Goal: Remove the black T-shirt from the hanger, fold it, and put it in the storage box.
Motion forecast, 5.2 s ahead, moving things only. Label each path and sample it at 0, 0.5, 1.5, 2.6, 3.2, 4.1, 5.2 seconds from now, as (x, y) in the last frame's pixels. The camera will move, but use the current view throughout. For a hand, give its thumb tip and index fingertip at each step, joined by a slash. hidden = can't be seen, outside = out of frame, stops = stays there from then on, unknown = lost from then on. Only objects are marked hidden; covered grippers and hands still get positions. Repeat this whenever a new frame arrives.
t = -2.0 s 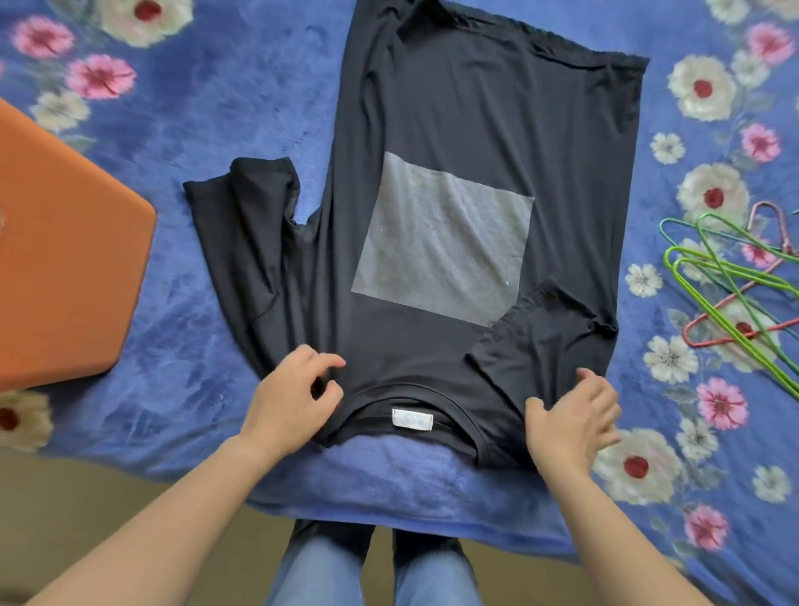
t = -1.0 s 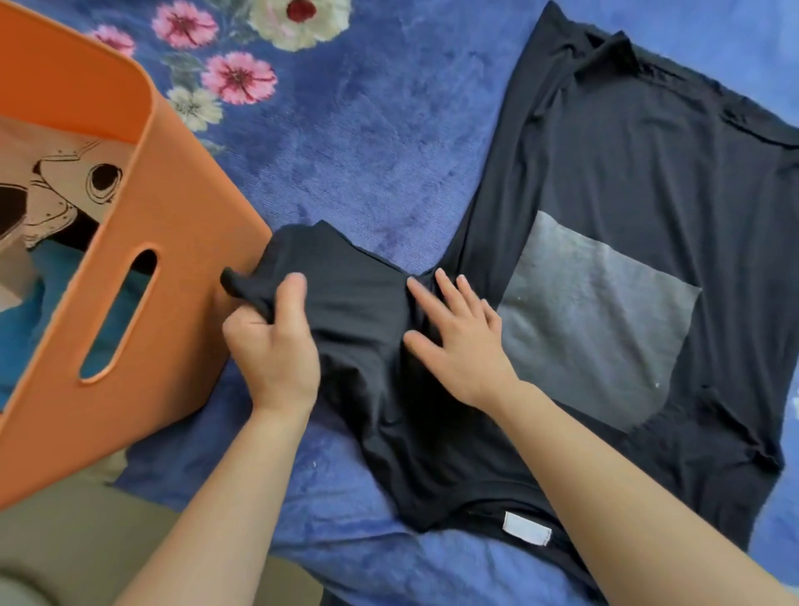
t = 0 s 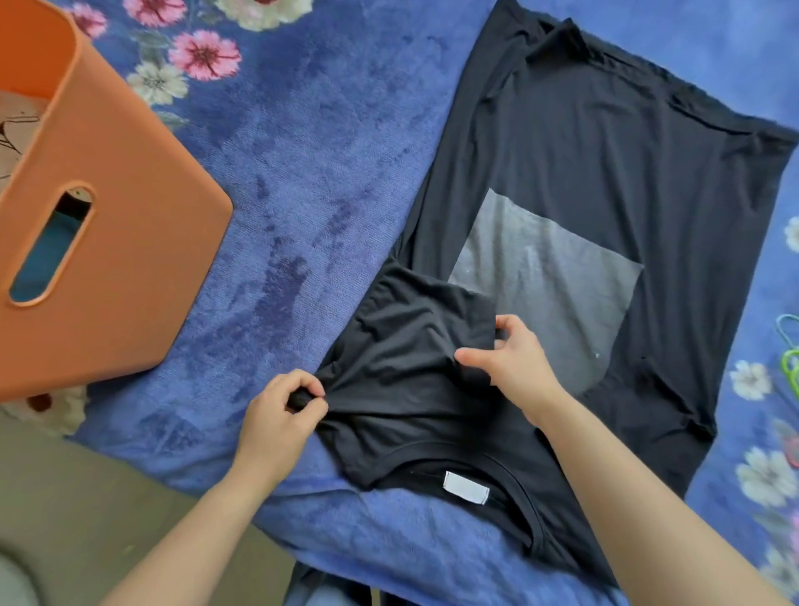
black T-shirt with gray square print: (549, 287) (558, 292) (549, 334) (537, 313) (542, 298) (544, 308) (526, 347)
left hand: (325, 402)/(323, 401) (429, 362)/(427, 318) (376, 476)/(377, 477) (479, 99)/(480, 77) (457, 36)/(440, 51) (517, 166)/(515, 118) (344, 548)/(390, 498)
right hand: (457, 348)/(476, 328) (453, 390)/(466, 336) (610, 550)/(560, 510) (723, 203)/(731, 179) (788, 195)/(784, 191) (699, 241)/(725, 211) outside/(557, 543)

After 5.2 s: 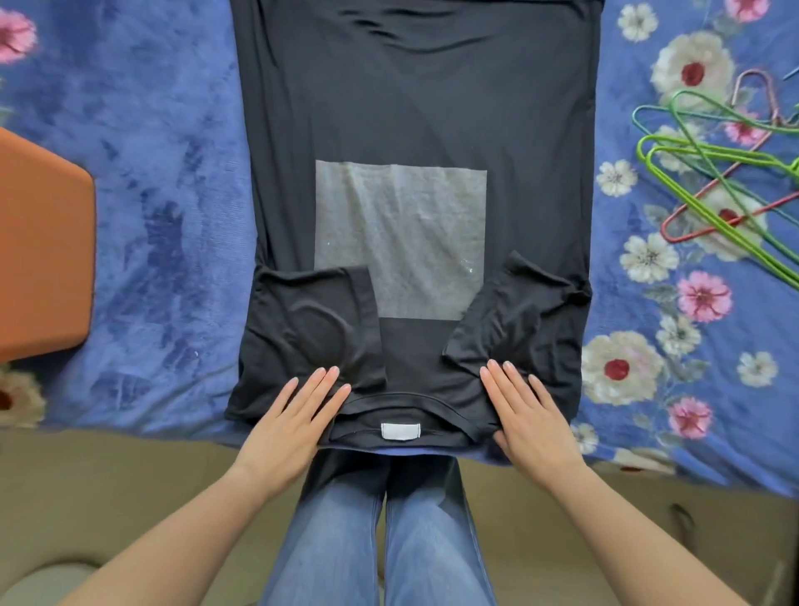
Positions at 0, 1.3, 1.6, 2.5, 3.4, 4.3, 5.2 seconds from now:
black T-shirt with gray square print: (412, 219) (420, 96) (422, 99) (415, 87) (402, 255) (387, 255) (355, 241)
left hand: (303, 432)/(336, 385) outside (284, 38)/outside (303, 190)/(327, 157) (352, 256)/(359, 229) (466, 296)/(465, 253) (439, 324)/(450, 319)
right hand: (503, 435)/(488, 375) outside (548, 37)/outside (541, 210)/(530, 175) (474, 248)/(464, 227) (546, 170)/(553, 139) (475, 111)/(487, 102)

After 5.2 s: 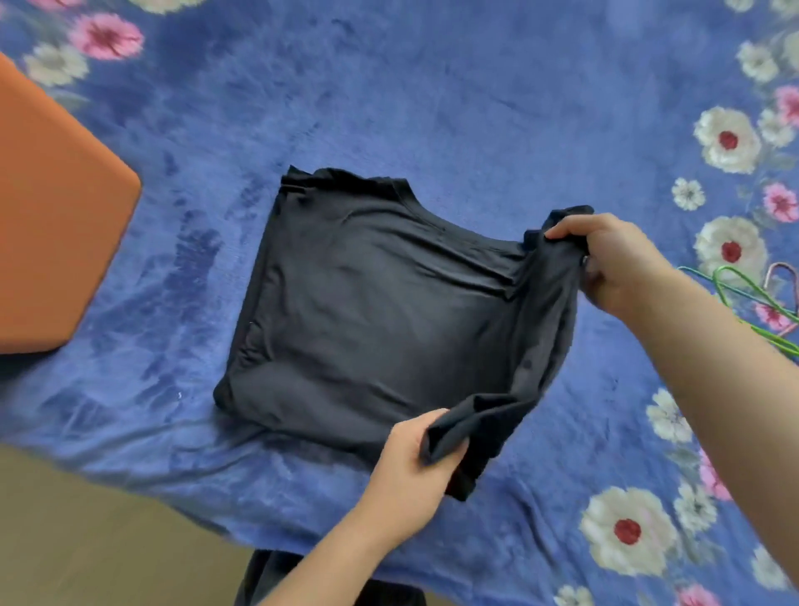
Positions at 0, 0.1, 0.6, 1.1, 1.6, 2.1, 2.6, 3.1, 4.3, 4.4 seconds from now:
black T-shirt with gray square print: (393, 325) (350, 321) (270, 321) (318, 306) (316, 332) (325, 230) (344, 232) (342, 230) (341, 253) (339, 253)
left hand: (462, 440)/(477, 439) (413, 436)/(397, 412) (238, 395)/(243, 391) (274, 324)/(243, 314) (255, 374)/(266, 375) (229, 212)/(255, 218) (273, 218)/(266, 240) (279, 184)/(268, 202) (286, 258)/(269, 248) (287, 278)/(281, 272)
right hand: (547, 236)/(560, 231) (490, 203)/(503, 196) (337, 244)/(344, 231) (374, 414)/(371, 379) (377, 433)/(386, 414) (460, 286)/(447, 277) (446, 249)/(445, 285) (464, 227)/(459, 256) (443, 336)/(428, 354) (398, 342)/(370, 362)

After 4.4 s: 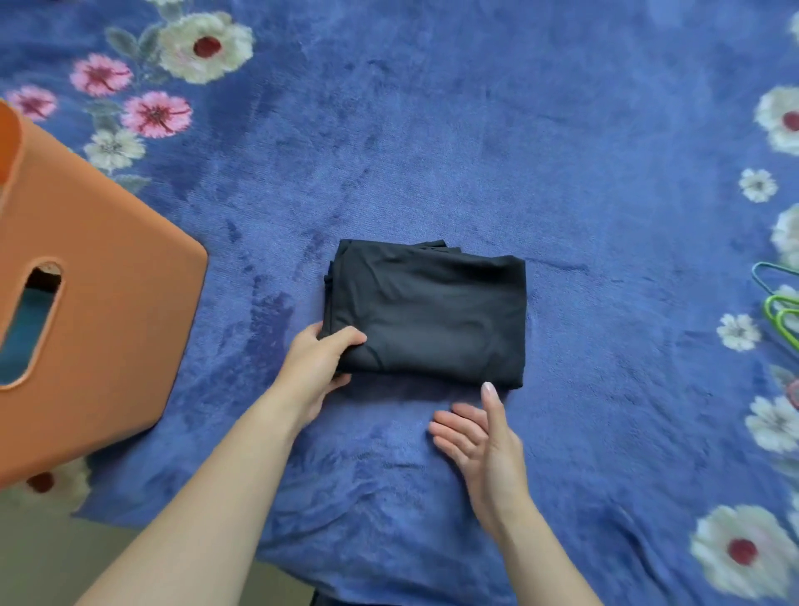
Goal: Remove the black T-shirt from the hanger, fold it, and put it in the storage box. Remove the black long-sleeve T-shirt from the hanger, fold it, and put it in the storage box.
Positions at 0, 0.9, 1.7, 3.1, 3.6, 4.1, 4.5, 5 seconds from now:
black T-shirt with gray square print: (428, 312) hidden outside outside outside stops

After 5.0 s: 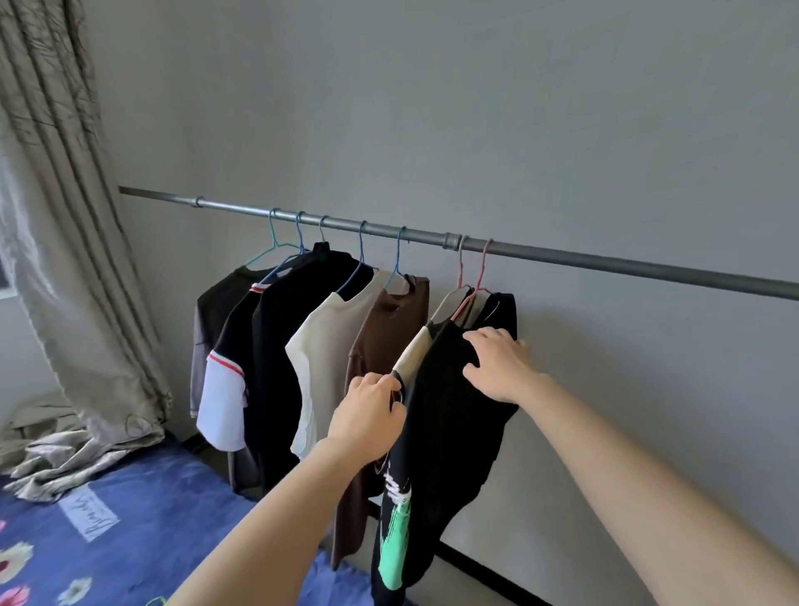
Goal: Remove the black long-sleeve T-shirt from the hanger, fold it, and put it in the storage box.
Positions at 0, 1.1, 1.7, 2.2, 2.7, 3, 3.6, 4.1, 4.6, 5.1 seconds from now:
black long-sleeve shirt with colorful graphics: (452, 431) (471, 383) (400, 489) outside hidden hidden outside outside outside hidden
pink clothes hanger: (473, 297) (486, 266) (354, 336) outside outside outside outside outside outside outside
left hand: (394, 395)/(399, 378) (463, 292)/(466, 300) (311, 419)/(319, 427) unknown
right hand: (466, 360)/(464, 329) (489, 242)/(485, 249) (342, 313)/(384, 338) outside outside outside outside/(41, 605) outside outside unknown

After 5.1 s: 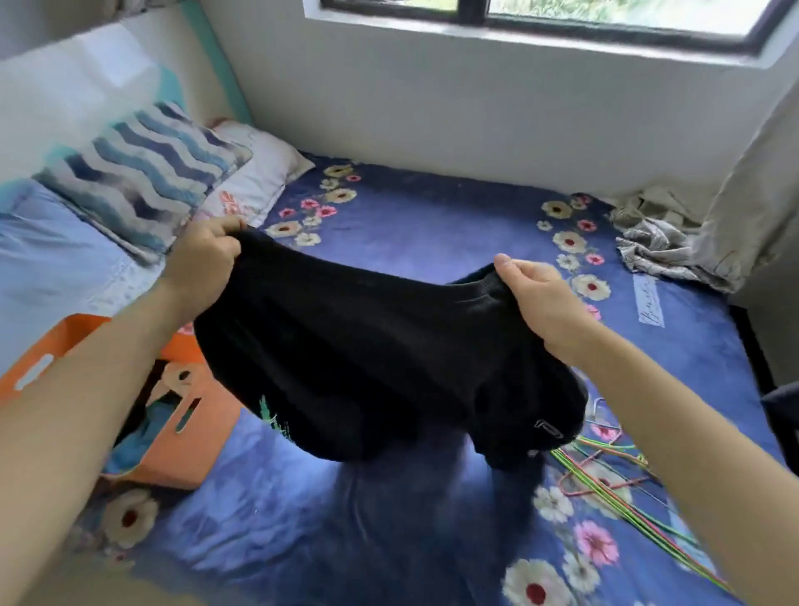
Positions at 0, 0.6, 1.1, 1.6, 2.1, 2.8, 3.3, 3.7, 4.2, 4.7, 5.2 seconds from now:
black long-sleeve shirt with colorful graphics: (381, 362) (366, 301) (397, 195) (393, 358) (395, 411) (401, 422) (400, 411) (400, 403) (406, 378) (404, 396) (398, 414)
left hand: (242, 248)/(265, 253) (255, 150)/(245, 152) (273, 152)/(271, 137) (270, 406)/(288, 381) (262, 499)/(272, 475) (287, 519)/(258, 499) (377, 352)/(374, 339) (389, 311)/(385, 303) (373, 284)/(365, 283) (386, 322)/(381, 305) (478, 416)/(480, 397)
right hand: (488, 246)/(492, 293) (543, 202)/(545, 220) (563, 164)/(546, 186) (475, 460)/(477, 444) (463, 570)/(468, 544) (448, 553)/(458, 557) (452, 375)/(458, 367) (470, 338)/(468, 325) (489, 317)/(494, 315) (471, 338)/(484, 323) (557, 385)/(580, 406)

